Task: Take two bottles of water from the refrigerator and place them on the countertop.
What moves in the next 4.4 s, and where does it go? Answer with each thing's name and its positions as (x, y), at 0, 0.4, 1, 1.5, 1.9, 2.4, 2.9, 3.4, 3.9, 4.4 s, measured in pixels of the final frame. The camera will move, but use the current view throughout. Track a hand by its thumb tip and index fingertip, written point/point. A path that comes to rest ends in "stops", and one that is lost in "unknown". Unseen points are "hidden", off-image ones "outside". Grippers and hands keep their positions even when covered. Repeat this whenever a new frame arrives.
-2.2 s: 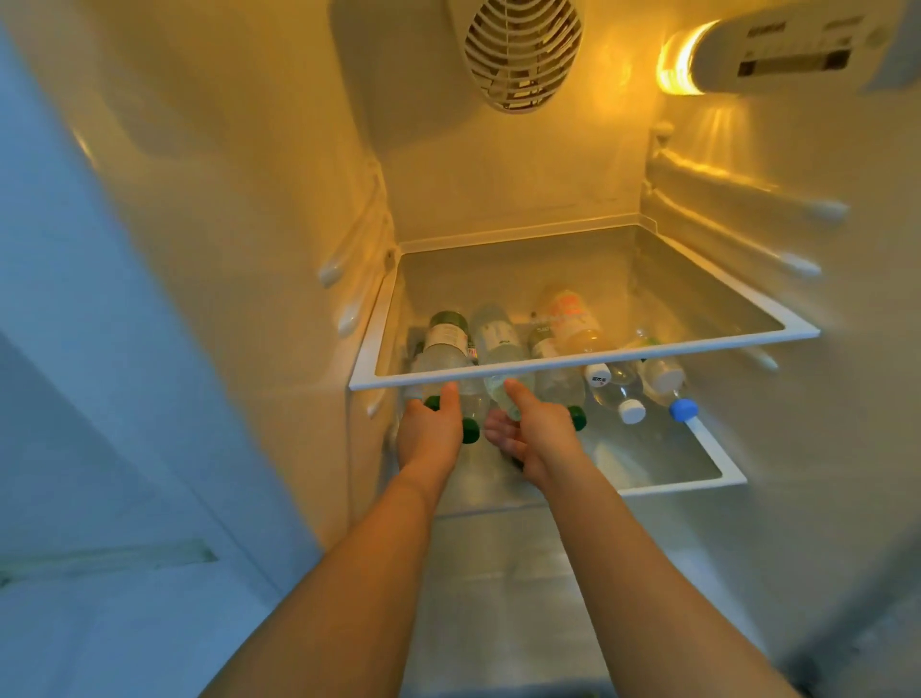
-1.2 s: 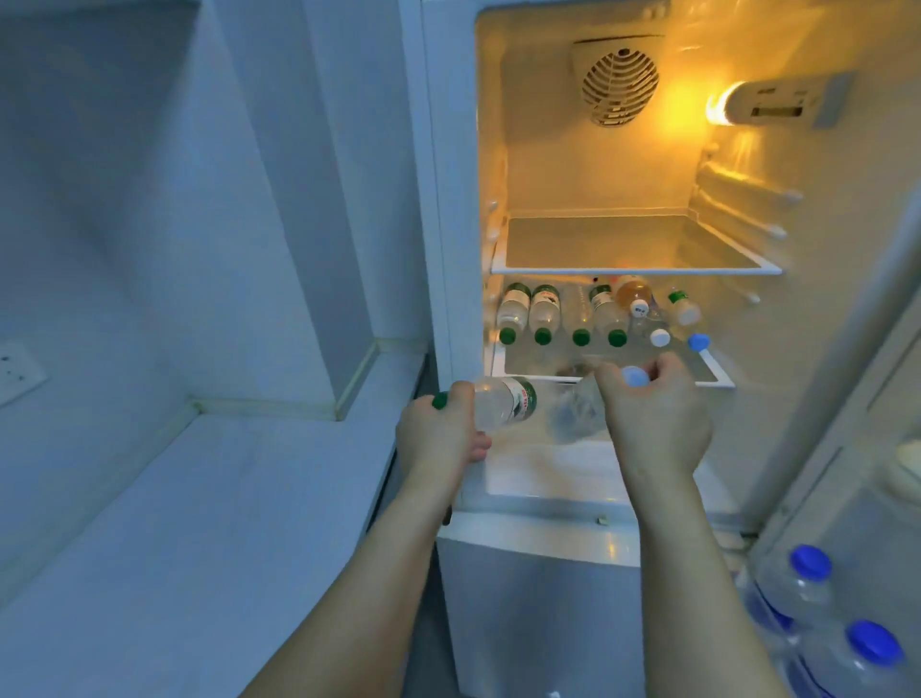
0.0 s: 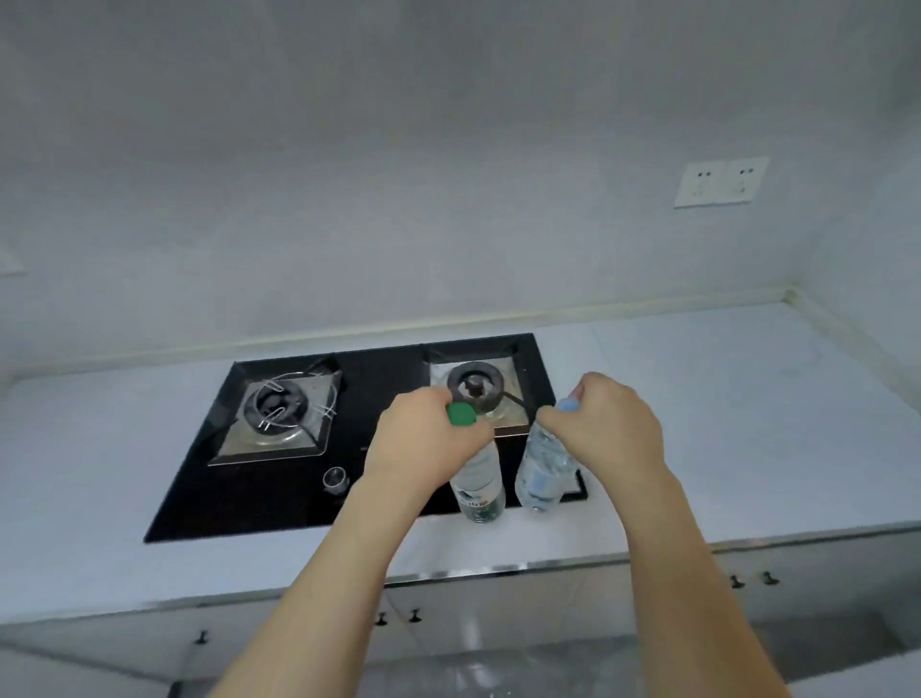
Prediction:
green-capped water bottle: (476, 472) (195, 520) outside outside outside outside outside outside outside outside
pale blue water bottle with light blue cap: (545, 465) (324, 476) (29, 523) outside outside outside outside stops
left hand: (483, 418)/(452, 429) (233, 450)/(196, 467) outside outside outside outside outside outside outside outside
right hand: (551, 408)/(574, 408) (310, 418)/(339, 411) (10, 462)/(46, 452) outside outside outside outside outside outside outside

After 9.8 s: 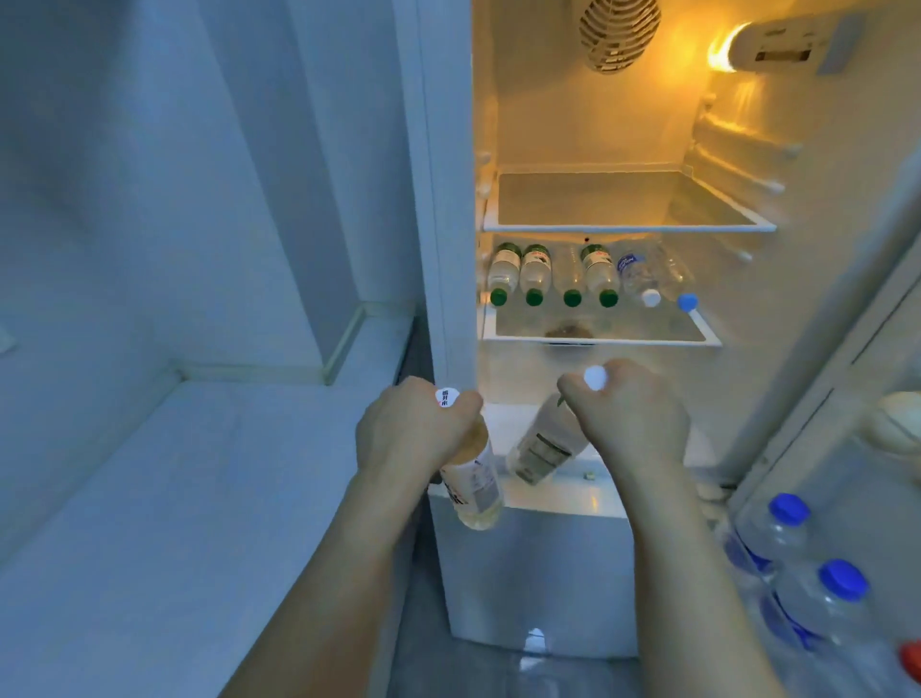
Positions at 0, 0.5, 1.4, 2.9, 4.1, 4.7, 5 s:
white-capped bottle of amber drink: (469, 468) (313, 615) hidden hidden hidden hidden hidden
clear bottle with white cap and green collar: (553, 436) (400, 537) hidden hidden hidden hidden hidden
left hand: (460, 393)/(437, 423) (274, 569)/(243, 618) unknown
right hand: (578, 374)/(606, 398) (383, 481)/(418, 469) unknown

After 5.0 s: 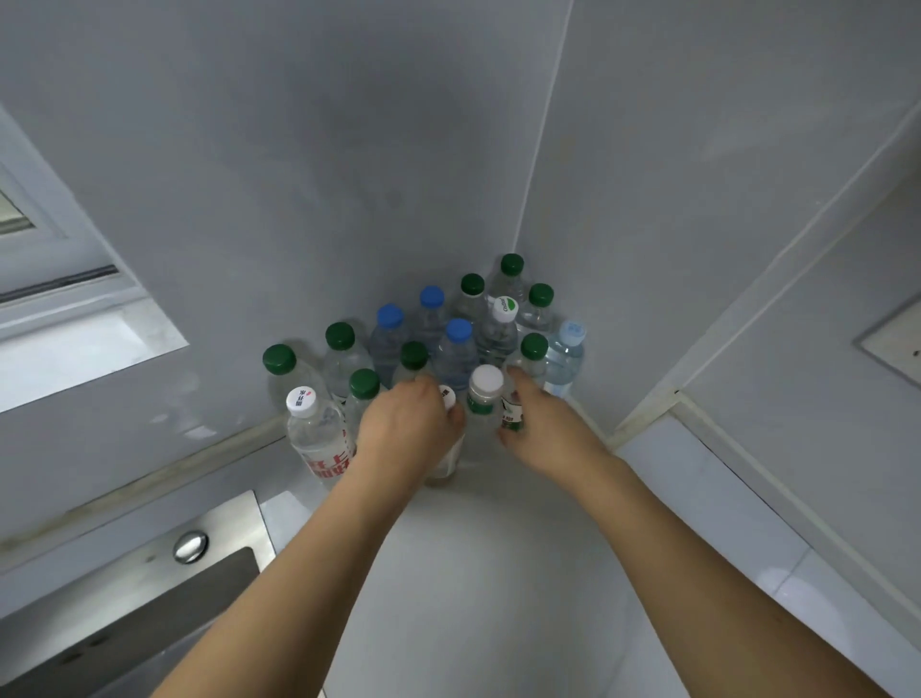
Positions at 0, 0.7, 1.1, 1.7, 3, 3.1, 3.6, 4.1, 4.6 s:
left hand: (452, 397)/(428, 402) (750, 529)/(739, 462) outside unknown
right hand: (495, 427)/(504, 360) (817, 618)/(862, 548) outside unknown

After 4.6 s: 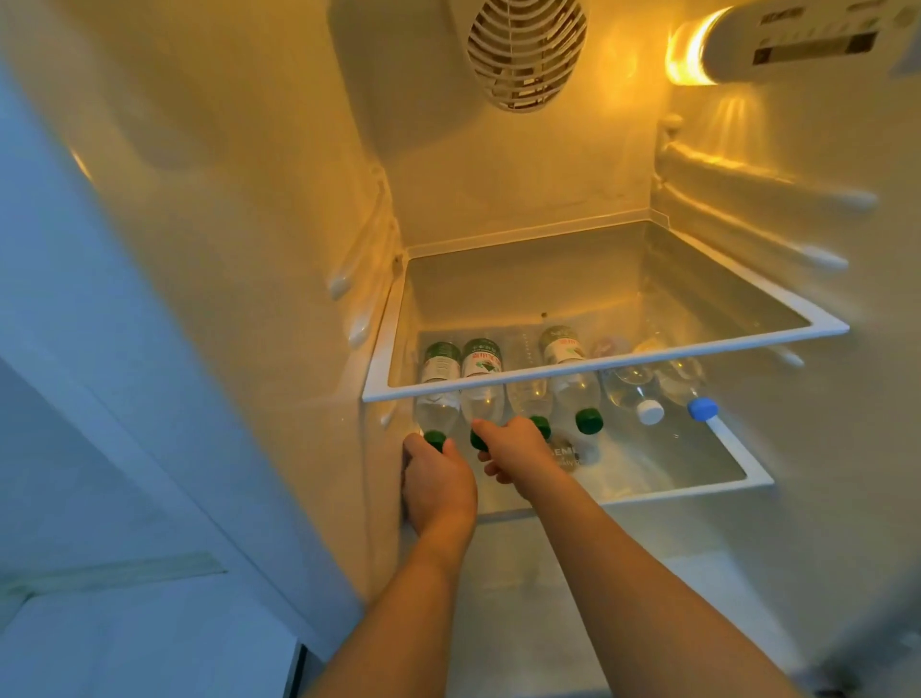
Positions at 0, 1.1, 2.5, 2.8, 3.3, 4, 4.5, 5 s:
green-capped water bottle: (437, 393) (445, 393) (447, 558) outside outside hidden hidden hidden
green-capped water bottle: (484, 390) (494, 402) (547, 524) (545, 655) outside outside hidden hidden
left hand: (443, 439)/(426, 448) (458, 425)/(435, 437) (432, 634)/(425, 623) outside outside unknown
right hand: (475, 420)/(482, 445) (493, 442)/(492, 466) (601, 583)/(565, 635) outside outside unknown

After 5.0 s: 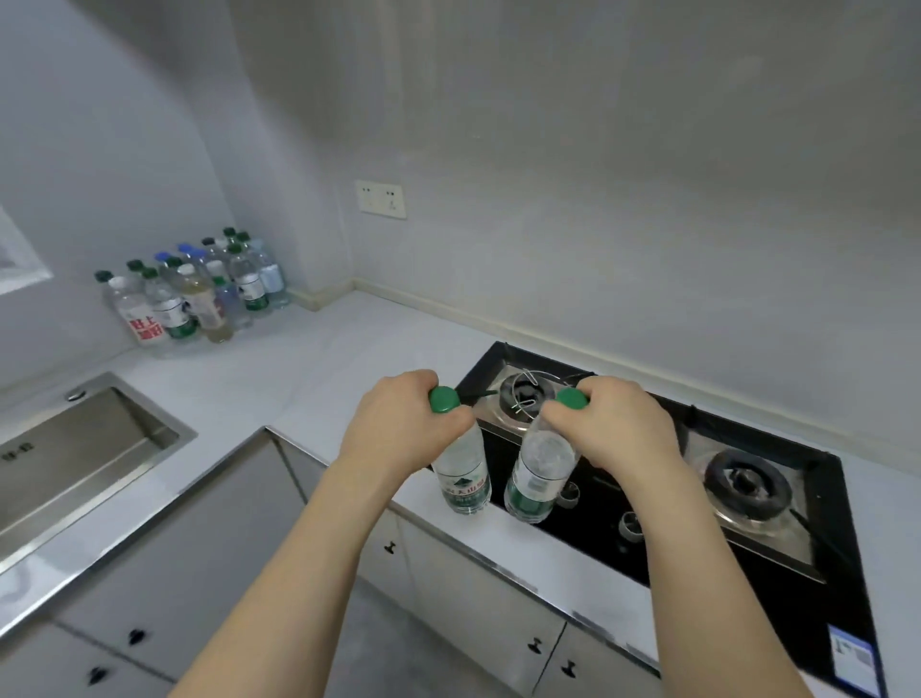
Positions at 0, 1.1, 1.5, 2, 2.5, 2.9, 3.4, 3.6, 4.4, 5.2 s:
green-capped water bottle: (460, 461) (253, 319) (209, 301) (127, 285) (124, 295) (130, 299) (127, 299) (128, 301) (128, 295) hidden
green-capped water bottle: (543, 466) (312, 304) (262, 291) (171, 277) (151, 285) (152, 288) (156, 293) (156, 294) (155, 285) hidden
left hand: (463, 408)/(424, 415) (251, 305)/(225, 312) (206, 290)/(184, 298) (132, 282)/(113, 284) (132, 292)/(115, 293) (137, 293)/(129, 291) (134, 293)/(125, 290) (136, 294)/(129, 290) (229, 263)/(229, 249) (416, 289)/(430, 269)
right hand: (550, 405)/(582, 424) (322, 285)/(342, 284) (269, 275)/(288, 274) (179, 269)/(197, 267) (156, 282)/(168, 278) (156, 284)/(164, 277) (160, 289)/(167, 282) (160, 289)/(167, 283) (253, 279)/(271, 262) (433, 327)/(462, 310)

